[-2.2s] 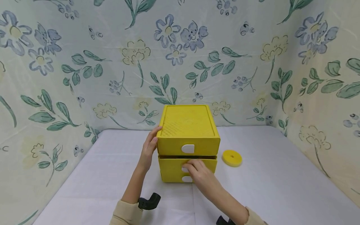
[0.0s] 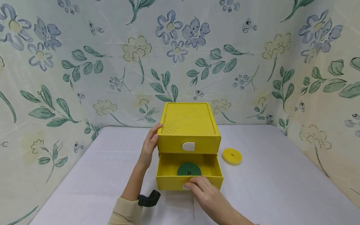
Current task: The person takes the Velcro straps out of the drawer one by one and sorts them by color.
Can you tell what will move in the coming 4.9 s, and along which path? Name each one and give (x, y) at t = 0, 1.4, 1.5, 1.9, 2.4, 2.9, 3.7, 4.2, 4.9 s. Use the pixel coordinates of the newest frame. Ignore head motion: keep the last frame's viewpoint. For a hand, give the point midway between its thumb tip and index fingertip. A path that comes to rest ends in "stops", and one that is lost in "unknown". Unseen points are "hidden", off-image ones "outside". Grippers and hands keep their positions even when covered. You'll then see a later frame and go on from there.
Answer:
right hand: (190, 190) (189, 163) (189, 164) (189, 174) (192, 177) (188, 182) (187, 177) (190, 171) (197, 169)

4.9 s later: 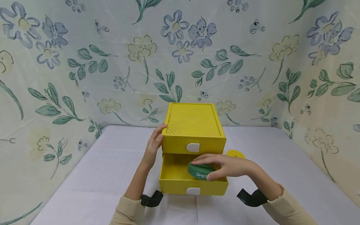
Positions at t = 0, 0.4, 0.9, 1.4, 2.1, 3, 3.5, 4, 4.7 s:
green Velcro strap roll: (201, 170) (211, 171) (221, 173) (232, 172) (242, 170) (241, 173) stops
right hand: (202, 171) (211, 173) (219, 178) (229, 177) (239, 172) (239, 174) stops

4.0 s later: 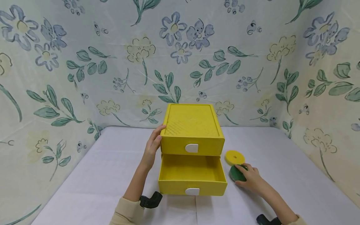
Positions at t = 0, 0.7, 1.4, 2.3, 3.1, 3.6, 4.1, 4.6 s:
right hand: (238, 175) (239, 175) (235, 172) (230, 169) (214, 190) (203, 204) (202, 202) (201, 193)

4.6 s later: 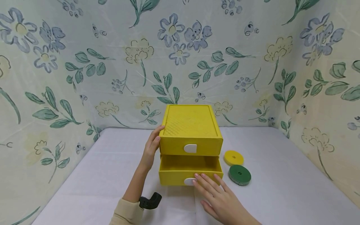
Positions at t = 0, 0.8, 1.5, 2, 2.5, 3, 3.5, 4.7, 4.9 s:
yellow plastic drawer with white handle: (191, 174) (190, 167) (189, 162) stops
right hand: (199, 193) (196, 177) (196, 173) (196, 173) (195, 175) (190, 185) stops

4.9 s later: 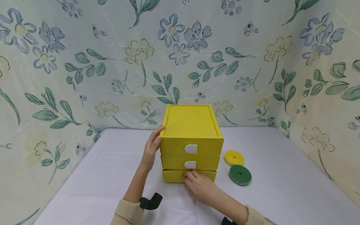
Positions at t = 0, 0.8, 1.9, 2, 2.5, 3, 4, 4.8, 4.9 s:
yellow plastic drawer with white handle: (189, 177) (190, 180) (191, 189) (191, 189) (191, 192) (191, 193) (191, 196) stops
right hand: (189, 185) (189, 190) (189, 209) (189, 210) (188, 216) (189, 219) outside stops

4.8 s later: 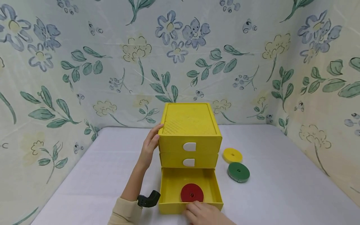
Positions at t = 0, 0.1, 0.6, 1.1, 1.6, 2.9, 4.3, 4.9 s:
red Velcro strap roll: (192, 194) (192, 194) (192, 194) (192, 194) (192, 194) (193, 195) (194, 192) (198, 189)
right hand: outside outside (184, 199) (187, 188) (189, 190) (193, 202) (191, 200) (197, 195)

